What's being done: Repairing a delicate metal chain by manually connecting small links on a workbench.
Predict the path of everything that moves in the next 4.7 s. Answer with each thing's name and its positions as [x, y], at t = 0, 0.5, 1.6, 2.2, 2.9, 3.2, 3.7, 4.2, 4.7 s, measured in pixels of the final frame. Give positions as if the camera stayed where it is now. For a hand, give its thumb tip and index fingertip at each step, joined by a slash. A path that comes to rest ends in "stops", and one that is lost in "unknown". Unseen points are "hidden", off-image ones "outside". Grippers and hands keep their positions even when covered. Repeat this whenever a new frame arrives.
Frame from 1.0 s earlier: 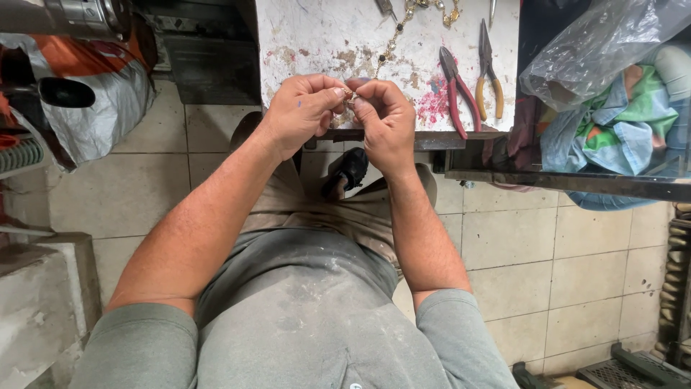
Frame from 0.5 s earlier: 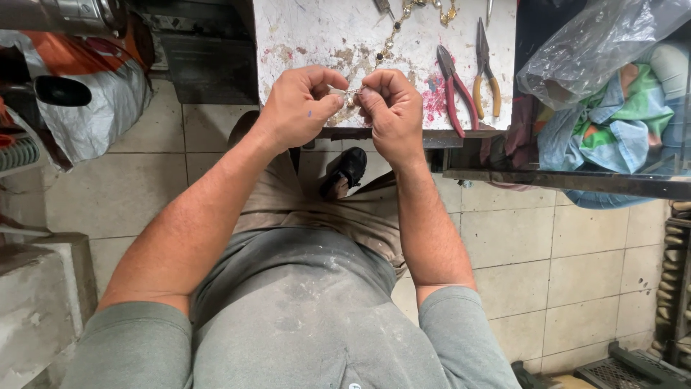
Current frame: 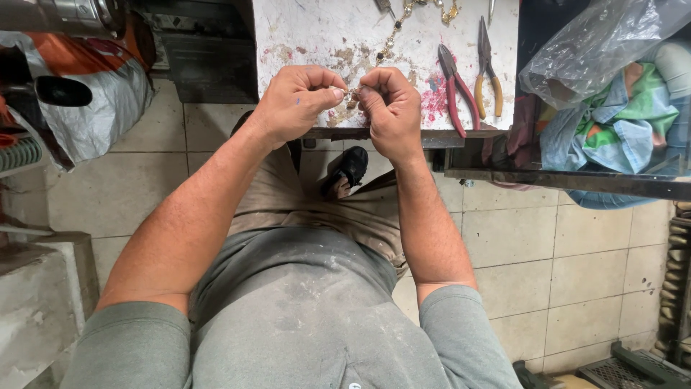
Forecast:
delicate gold link chain with beads: [352, 99] [348, 97] [345, 98] [339, 104] [346, 103] [337, 91] [349, 84] [351, 86] [334, 91]
left hand: [340, 93]/[344, 97] [340, 91]/[344, 96] [339, 93]/[345, 98] [334, 97]/[344, 102] [327, 78]/[333, 87] [331, 77]/[337, 84] [322, 81]/[333, 77] [334, 90]/[337, 93] [326, 57]/[334, 88]
right hand: [362, 87]/[363, 84] [357, 91]/[358, 94] [351, 90]/[351, 88] [354, 96]/[342, 98] [366, 86]/[366, 85] [349, 86]/[349, 84] [370, 68]/[376, 67] stops

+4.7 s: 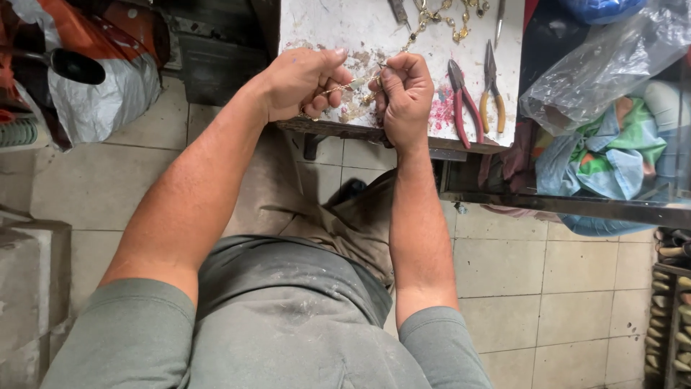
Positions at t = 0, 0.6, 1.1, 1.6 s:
delicate gold link chain with beads: [348, 85] [329, 86] [361, 86] [372, 86]
left hand: [345, 50]/[348, 83] [306, 17]/[334, 73] [355, 96]/[363, 65] [364, 83]/[363, 87]

